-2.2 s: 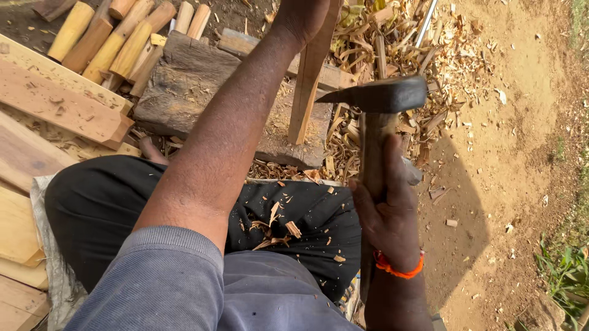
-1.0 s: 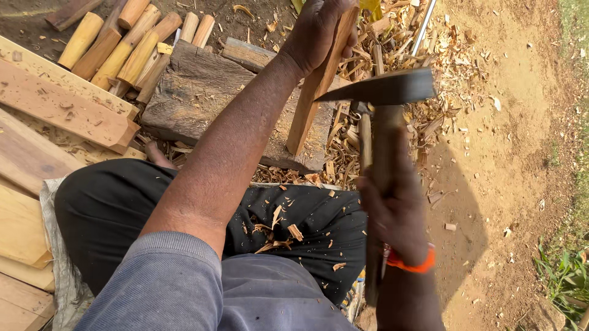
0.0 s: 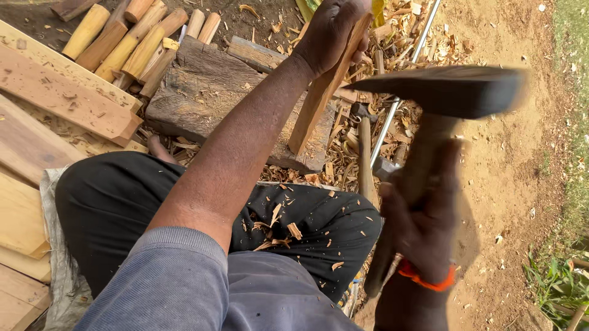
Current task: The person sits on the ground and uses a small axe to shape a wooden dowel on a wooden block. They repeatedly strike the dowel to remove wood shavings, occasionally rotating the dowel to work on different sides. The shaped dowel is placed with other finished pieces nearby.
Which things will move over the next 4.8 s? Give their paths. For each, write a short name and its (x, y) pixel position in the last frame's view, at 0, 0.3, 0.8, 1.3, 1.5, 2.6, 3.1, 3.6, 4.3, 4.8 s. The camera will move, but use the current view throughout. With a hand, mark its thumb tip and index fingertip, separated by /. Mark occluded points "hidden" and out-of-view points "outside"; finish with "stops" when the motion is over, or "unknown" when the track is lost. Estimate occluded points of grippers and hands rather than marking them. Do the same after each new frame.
small axe (adze) with wooden handle: (431, 143) (357, 157) (351, 159) (351, 147) (440, 153) (374, 159) (388, 173) (359, 170) (340, 167) (427, 170)
tapered wooden piece: (327, 85) (327, 82) (325, 80) (324, 74) (316, 75) (313, 76) (307, 80) (310, 77) (329, 72) (327, 79)
left hand: (358, 3)/(366, 26) outside/(367, 17) outside/(359, 24) outside/(351, 23) outside/(350, 20) (348, 3)/(350, 23) (326, 2)/(335, 29) outside/(333, 28) outside outside/(370, 22)
right hand: (380, 189)/(445, 144) (344, 198)/(367, 153) (343, 201)/(365, 153) (339, 189)/(360, 143) (390, 198)/(454, 161) (345, 201)/(371, 162) (356, 209)/(393, 166) (339, 205)/(364, 160) (328, 200)/(350, 161) (369, 204)/(423, 162)

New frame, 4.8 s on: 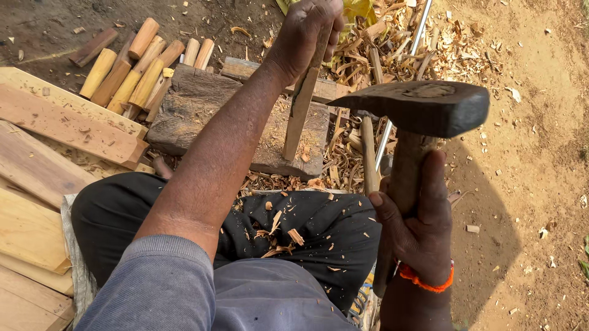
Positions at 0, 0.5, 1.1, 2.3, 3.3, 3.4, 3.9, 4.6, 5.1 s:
small axe (adze) with wooden handle: (412, 156) (464, 149) (481, 142) (437, 157) (322, 161) (320, 161) (333, 168) (337, 171) (344, 169)
tapered wooden piece: (306, 87) (309, 94) (312, 93) (310, 98) (294, 74) (287, 73) (225, 104) (261, 203) (260, 68)
left hand: (337, 7)/(337, 29) (345, 22)/(341, 39) (353, 25)/(345, 42) (348, 20)/(344, 28) outside/(315, 8) outside/(305, 13) (166, 48)/(165, 61) (258, 252)/(260, 238) (263, 116)/(257, 98)
right hand: (363, 198)/(406, 149) (405, 188)/(489, 144) (416, 176)/(530, 122) (389, 197)/(467, 149) (320, 194)/(329, 149) (319, 196)/(331, 150) (326, 200)/(341, 155) (324, 198)/(344, 152) (331, 196)/(353, 153)

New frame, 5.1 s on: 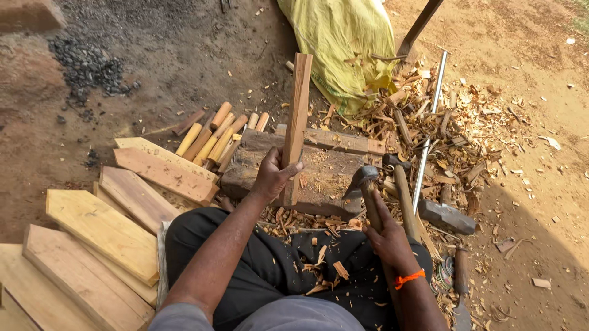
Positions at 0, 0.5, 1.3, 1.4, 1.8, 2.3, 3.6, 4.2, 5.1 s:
small axe (adze) with wooden handle: (371, 202) (375, 203) (371, 200) (367, 203) (388, 166) (410, 143) (357, 142) (388, 133) (313, 162)
tapered wooden piece: (296, 129) (281, 113) (270, 129) (276, 132) (286, 145) (290, 148) (281, 144) (277, 139) (272, 135)
left hand: (300, 162)/(295, 151) (266, 123)/(295, 145) (247, 98)/(276, 90) (253, 89)/(280, 84) (290, 101)/(301, 107) (301, 105)/(309, 113) (291, 98)/(298, 102) (280, 89)/(289, 97) (275, 83)/(286, 91)
right hand: (363, 228)/(377, 188) (366, 229)/(381, 193) (363, 228)/(376, 189) (360, 229)/(370, 190) (371, 208)/(400, 155) (384, 196)/(435, 139) (348, 184)/(372, 131) (373, 184)/(409, 125) (311, 188)/(314, 143)

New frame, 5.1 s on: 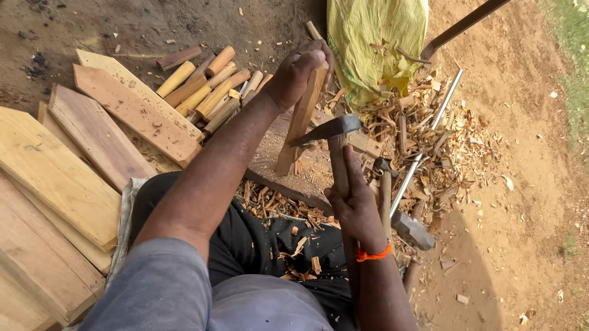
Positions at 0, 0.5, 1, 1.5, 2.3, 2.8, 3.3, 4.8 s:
small axe (adze) with wooden handle: (340, 164) (570, 196) (528, 182) (436, 168) (538, 178) (532, 208) (520, 214) (359, 151)
tapered wooden piece: (302, 120) (311, 136) (308, 134) (308, 134) (303, 129) (296, 124) (295, 122) (304, 124)
left hand: (329, 62)/(333, 76) (337, 79)/(340, 96) (336, 80)/(336, 99) (335, 73)/(338, 96) (323, 68)/(329, 91) (312, 61)/(319, 83) (310, 55)/(318, 80) (324, 66)/(331, 85)
right hand: (328, 191)/(348, 145) (489, 233)/(587, 202) (450, 224)/(554, 180) (403, 207)/(464, 157) (417, 196)/(461, 161) (428, 209)/(505, 163) (450, 209)/(476, 202) (343, 186)/(373, 132)

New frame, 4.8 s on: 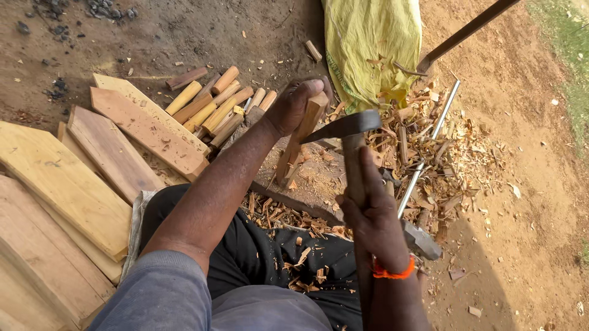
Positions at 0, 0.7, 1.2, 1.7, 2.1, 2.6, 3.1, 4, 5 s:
small axe (adze) with wooden handle: (354, 161) (471, 169) (442, 162) (348, 167) (515, 177) (500, 178) (510, 183) (348, 169) (349, 200)
tapered wooden piece: (302, 136) (296, 133) (295, 132) (297, 131) (297, 136) (298, 136) (298, 138) (294, 138) (313, 132)
left hand: (319, 80)/(327, 98) (307, 73)/(317, 90) (305, 73)/(315, 91) (309, 61)/(318, 85) (312, 81)/(316, 100) (310, 77)/(315, 95) (311, 78)/(317, 94) (307, 71)/(314, 90) (329, 70)/(336, 90)
right hand: (340, 194)/(367, 142) (405, 207)/(494, 161) (402, 211)/(474, 164) (341, 201)/(360, 153) (431, 209)/(535, 158) (420, 219)/(526, 180) (434, 212)/(515, 167) (341, 208)/(361, 163) (340, 226)/(362, 191)

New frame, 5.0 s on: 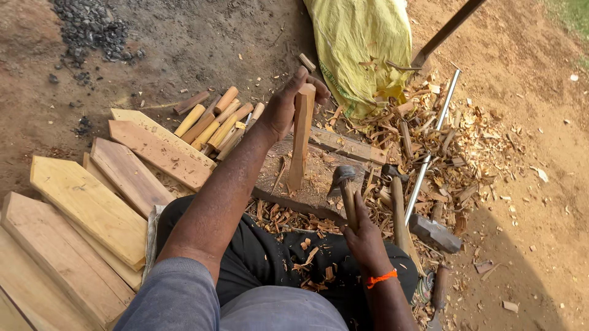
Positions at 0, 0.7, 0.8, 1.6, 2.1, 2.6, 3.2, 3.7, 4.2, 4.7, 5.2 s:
small axe (adze) with wooden handle: (348, 200) (388, 174) (418, 177) (355, 199) (360, 209) (338, 200) (347, 197) (364, 147) (404, 134) (411, 144) (416, 140)
tapered wooden piece: (301, 138) (317, 145) (321, 151) (286, 198) (292, 125) (278, 138) (288, 136) (280, 135) stops
left hand: (307, 80)/(319, 97) (335, 93)/(337, 112) (328, 91)/(336, 108) (286, 220)/(289, 204) (280, 120)/(305, 117) (284, 113)/(290, 114) (297, 118)/(305, 108) (273, 109)/(287, 93) (275, 113)/(290, 106) (278, 113)/(293, 111) (282, 110)/(294, 110)
right hand: (342, 228)/(359, 190) (374, 218)/(400, 174) (395, 218)/(431, 175) (348, 229)/(364, 191) (354, 237)/(371, 196) (339, 229)/(343, 186) (342, 224)/(348, 185) (346, 185)/(376, 123) (350, 178)/(389, 117) (360, 178)/(407, 118) (360, 192)/(393, 136)

